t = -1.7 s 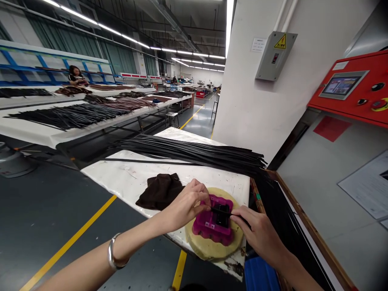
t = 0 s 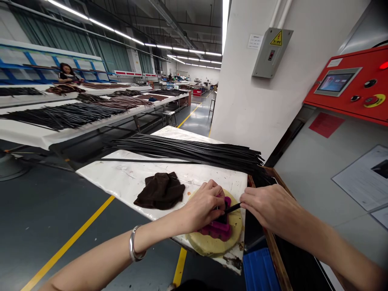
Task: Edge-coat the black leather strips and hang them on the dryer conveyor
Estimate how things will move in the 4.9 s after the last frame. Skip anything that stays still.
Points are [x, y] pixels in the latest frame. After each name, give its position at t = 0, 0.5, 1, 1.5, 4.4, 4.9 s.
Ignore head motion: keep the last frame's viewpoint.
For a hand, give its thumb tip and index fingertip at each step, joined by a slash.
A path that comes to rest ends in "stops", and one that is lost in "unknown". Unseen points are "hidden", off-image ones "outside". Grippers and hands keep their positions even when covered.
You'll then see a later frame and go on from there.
black leather strip: [235, 207] [241, 200] [235, 207] [230, 213] hidden hidden
left hand: [224, 213]/[224, 214] [222, 204]/[223, 203] [194, 168]/[197, 173] [174, 189]/[178, 192] unknown
right hand: [247, 203]/[249, 212] [253, 204]/[246, 199] [239, 210]/[233, 210] [233, 215]/[228, 216] unknown

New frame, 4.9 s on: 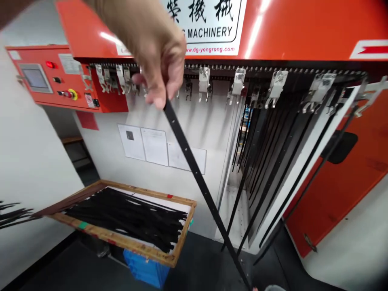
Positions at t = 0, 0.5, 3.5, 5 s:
black leather strip: [223, 245] [222, 220] hidden hidden

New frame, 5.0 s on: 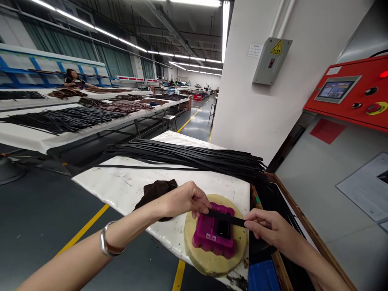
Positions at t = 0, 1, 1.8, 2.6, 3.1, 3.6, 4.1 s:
black leather strip: [236, 221] [236, 227] [244, 226] [244, 218] [240, 225] [234, 228] [237, 229]
left hand: [213, 214]/[214, 214] [215, 219]/[211, 224] [227, 226]/[225, 228] [228, 223]/[227, 220] [200, 175]/[200, 173] [184, 198]/[184, 195] [184, 200]/[186, 197]
right hand: [241, 221]/[242, 229] [242, 230]/[238, 233] [256, 227]/[254, 234] [261, 219]/[252, 217] [245, 228]/[238, 227] [238, 230]/[231, 231] [242, 231]/[236, 233]

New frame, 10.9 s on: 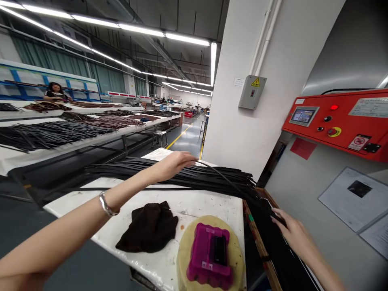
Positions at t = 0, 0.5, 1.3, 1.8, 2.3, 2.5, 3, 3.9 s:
black leather strip: [227, 179] [242, 224] [230, 243] [228, 250] [232, 251] [230, 251] [241, 252] [243, 228]
left hand: [197, 165]/[200, 166] [217, 215]/[207, 223] [215, 239]/[212, 243] [210, 242]/[206, 250] [215, 245]/[211, 252] [212, 242]/[208, 251] [227, 250]/[223, 255] [229, 231]/[227, 235]
right hand: [274, 216]/[270, 209] [261, 226]/[266, 243] [237, 243]/[236, 255] [236, 253]/[231, 257] [240, 254]/[238, 259] [237, 254]/[234, 259] [251, 253]/[256, 263] [251, 229]/[257, 241]

